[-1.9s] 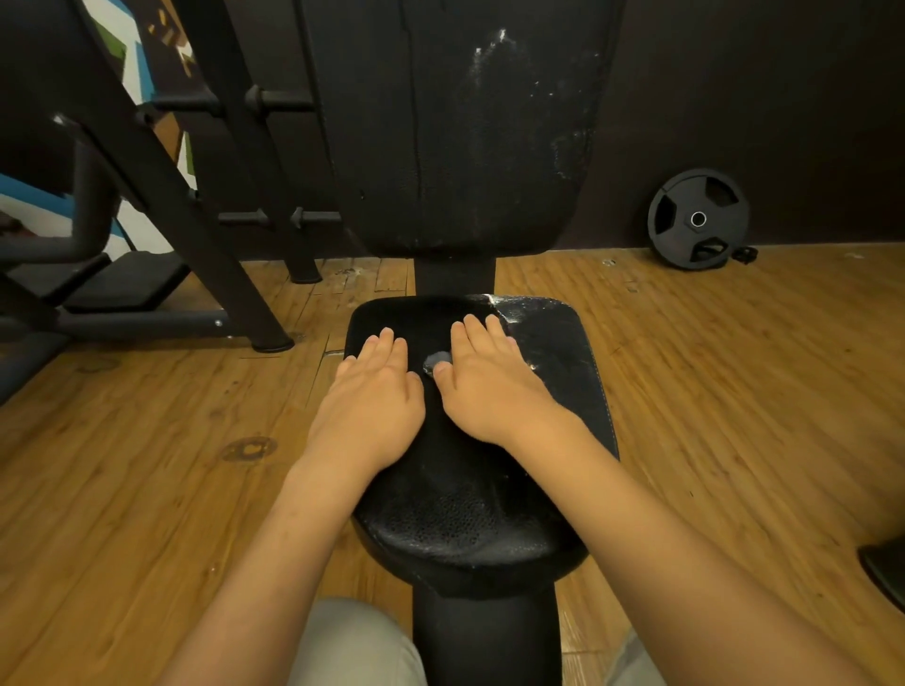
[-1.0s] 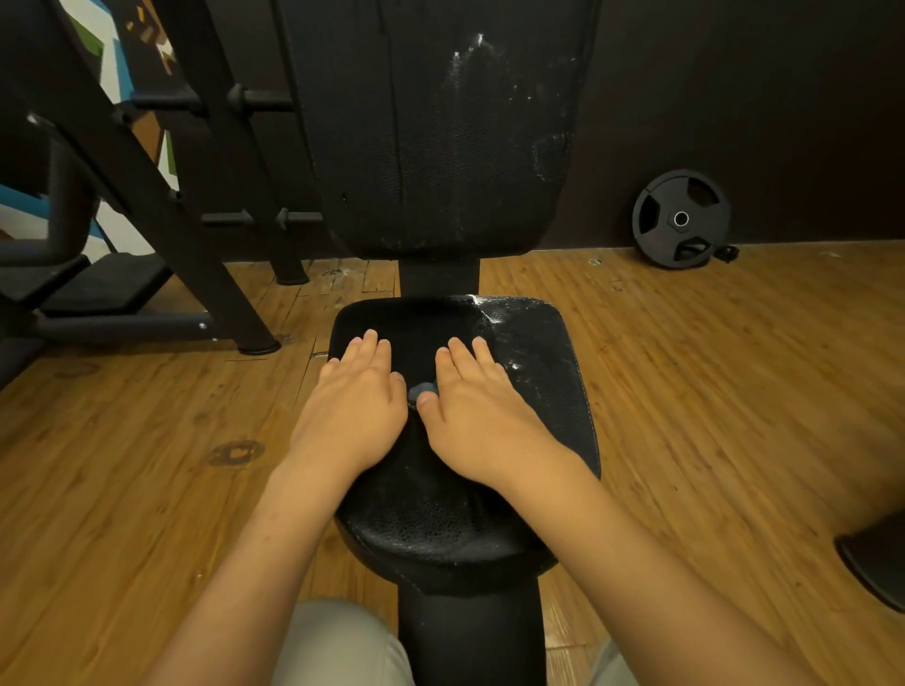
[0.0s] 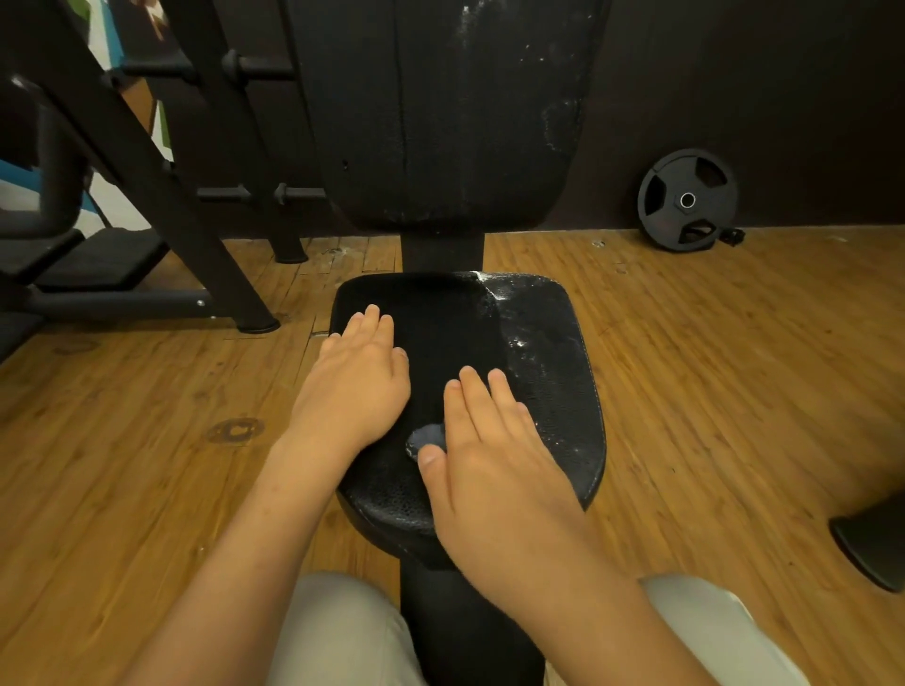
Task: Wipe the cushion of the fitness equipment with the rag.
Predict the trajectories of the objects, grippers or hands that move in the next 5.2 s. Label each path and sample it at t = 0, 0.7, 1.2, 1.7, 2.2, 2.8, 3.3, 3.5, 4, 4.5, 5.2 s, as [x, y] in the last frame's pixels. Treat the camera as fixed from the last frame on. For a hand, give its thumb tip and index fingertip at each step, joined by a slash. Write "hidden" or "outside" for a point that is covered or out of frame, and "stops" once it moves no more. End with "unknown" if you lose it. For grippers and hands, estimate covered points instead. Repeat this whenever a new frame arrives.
blue-gray rag: [428, 437] [430, 342] [433, 285] [435, 278] [440, 276] [443, 298] [450, 305] [446, 280] [447, 287] [445, 302] [441, 336]
right hand: [434, 433]/[449, 365] [435, 338]/[455, 298] [438, 288]/[459, 253] [440, 279]/[462, 256] [445, 282]/[465, 264] [444, 301]/[462, 270] [452, 311]/[468, 289] [451, 281]/[471, 261] [453, 288]/[477, 265] [451, 303]/[472, 271] [446, 340]/[469, 297]

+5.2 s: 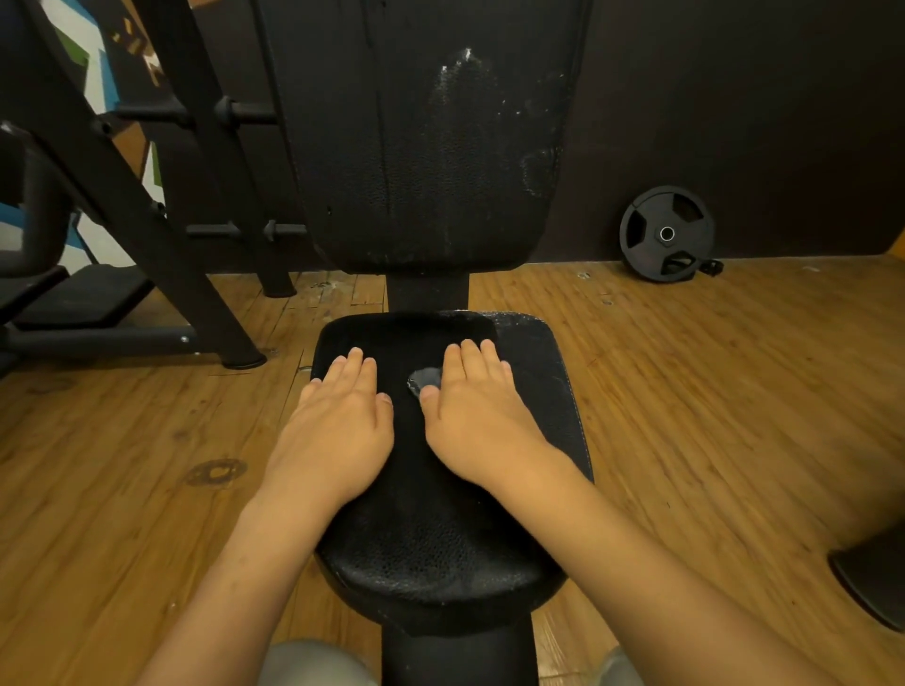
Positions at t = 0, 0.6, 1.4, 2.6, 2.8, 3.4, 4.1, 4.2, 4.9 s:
blue-gray rag: [426, 378] [427, 373] [427, 398] [433, 393] [429, 430] [437, 481] [441, 351] [444, 333] [451, 312]
left hand: [382, 386]/[365, 343] [383, 384]/[366, 343] [384, 385]/[366, 343] [385, 386]/[367, 344] [383, 386]/[366, 345] [382, 386]/[367, 345] [384, 387]/[367, 344] [386, 384]/[368, 343] [414, 374]/[388, 334]
right hand: [431, 383]/[454, 338] [432, 376]/[455, 333] [433, 403]/[456, 352] [437, 398]/[463, 350] [435, 436]/[459, 377] [443, 484]/[465, 408] [446, 353]/[470, 317] [450, 336]/[473, 303] [460, 313]/[480, 300]

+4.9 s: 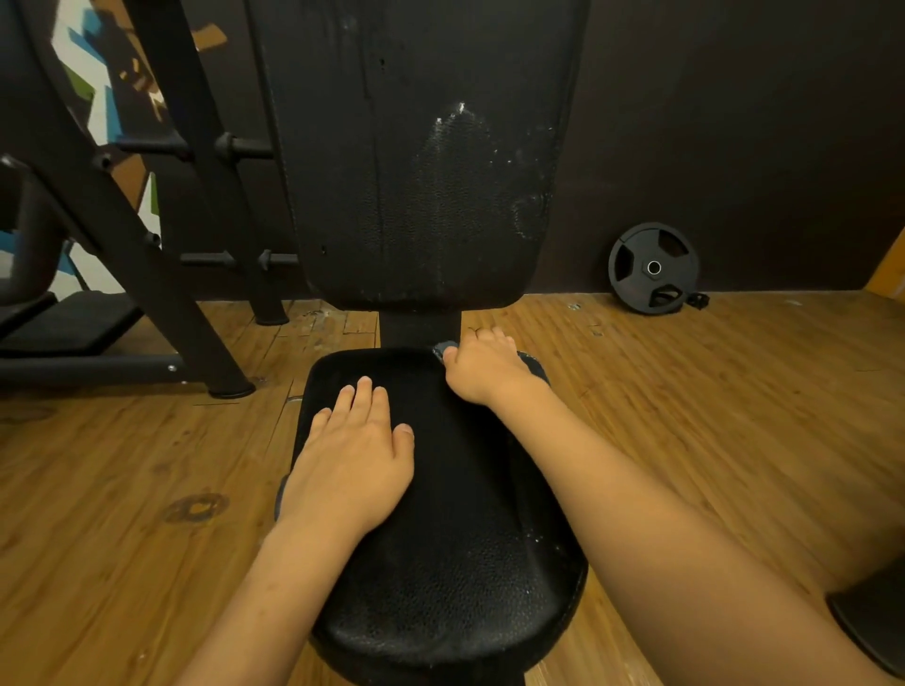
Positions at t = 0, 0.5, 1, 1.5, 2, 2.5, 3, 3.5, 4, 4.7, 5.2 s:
blue-gray rag: [443, 348] [441, 357] [441, 360] [442, 371] [441, 387] [442, 411] [446, 428] [448, 439] [451, 454] [454, 431] [458, 455]
right hand: [452, 349]/[472, 336] [447, 360]/[466, 342] [448, 363]/[468, 330] [447, 376]/[467, 339] [446, 392]/[466, 352] [450, 417]/[469, 372] [456, 435]/[473, 386] [458, 448]/[478, 397] [462, 462]/[482, 407] [463, 433]/[488, 388] [465, 459]/[489, 404]

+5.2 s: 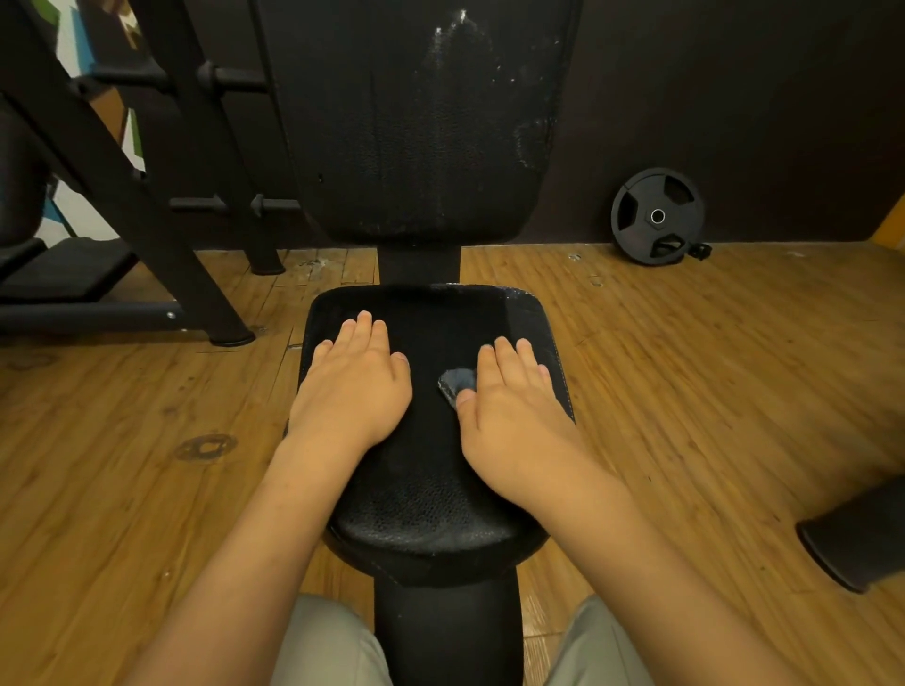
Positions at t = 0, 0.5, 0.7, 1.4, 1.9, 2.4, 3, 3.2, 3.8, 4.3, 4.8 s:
blue-gray rag: [458, 380] [458, 392] [460, 337] [462, 306] [454, 314] [455, 324] [451, 334] [451, 319] [463, 377] [469, 386] [479, 412]
right hand: [465, 383]/[488, 333] [469, 391]/[488, 339] [469, 337]/[489, 301] [468, 310]/[485, 287] [463, 319]/[483, 292] [461, 330]/[482, 299] [460, 337]/[479, 302] [460, 321]/[481, 291] [473, 379]/[489, 328] [479, 387]/[494, 335] [481, 419]/[500, 354]

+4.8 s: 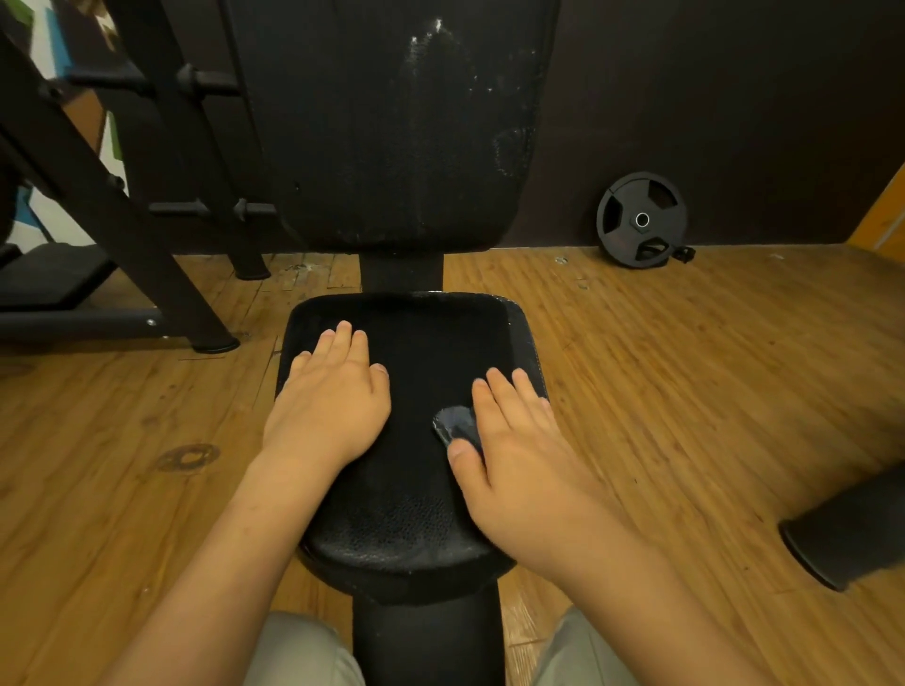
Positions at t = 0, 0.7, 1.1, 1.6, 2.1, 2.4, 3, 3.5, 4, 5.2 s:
blue-gray rag: [457, 423] [456, 299] [464, 331] [462, 352] [466, 368] [467, 353] [470, 400] [466, 305] [424, 297] [410, 305]
left hand: [378, 358]/[358, 317] [379, 354]/[357, 314] [379, 354]/[357, 313] [378, 354]/[357, 314] [378, 356]/[356, 317] [376, 356]/[357, 318] [377, 358]/[357, 319] [377, 357]/[358, 318] [424, 369]/[413, 325] [408, 364]/[408, 324]
right hand: [458, 431]/[478, 364] [460, 300]/[475, 281] [467, 337]/[482, 298] [464, 357]/[479, 314] [474, 373]/[486, 328] [475, 355]/[489, 315] [481, 397]/[487, 349] [469, 307]/[478, 282] [431, 305]/[434, 277] [409, 312]/[395, 285]

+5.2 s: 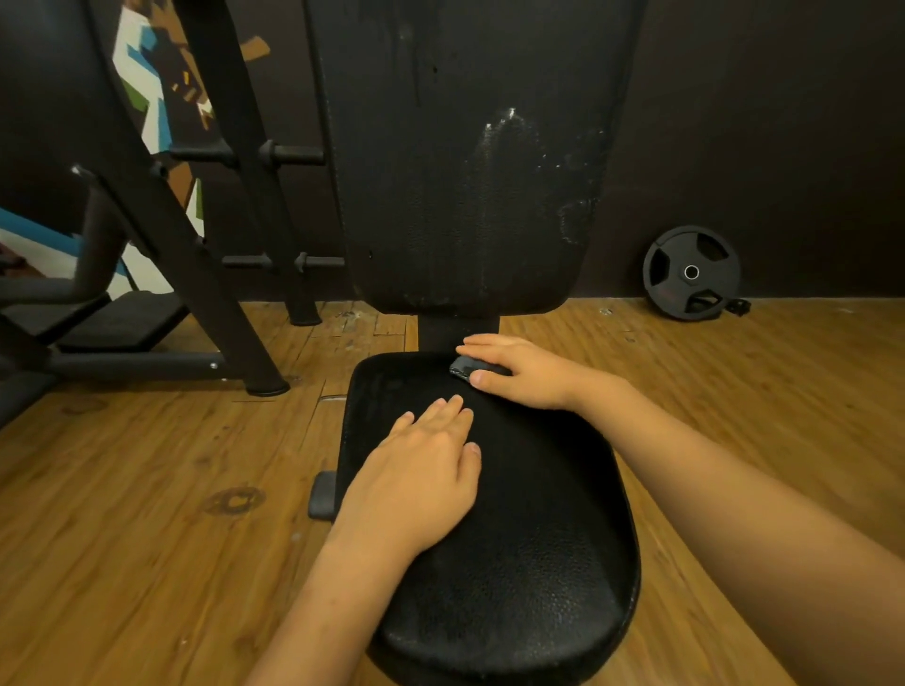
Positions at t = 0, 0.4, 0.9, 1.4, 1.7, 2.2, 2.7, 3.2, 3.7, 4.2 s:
blue-gray rag: [471, 366] [469, 378] [539, 239] outside outside outside outside outside outside outside
left hand: [475, 432]/[473, 388] [471, 422]/[473, 387] [444, 251]/[456, 193] outside outside outside outside outside outside outside
right hand: [471, 373]/[456, 345] [481, 380]/[461, 358] [535, 296]/[522, 252] [577, 73]/[572, 4] outside outside outside outside outside outside

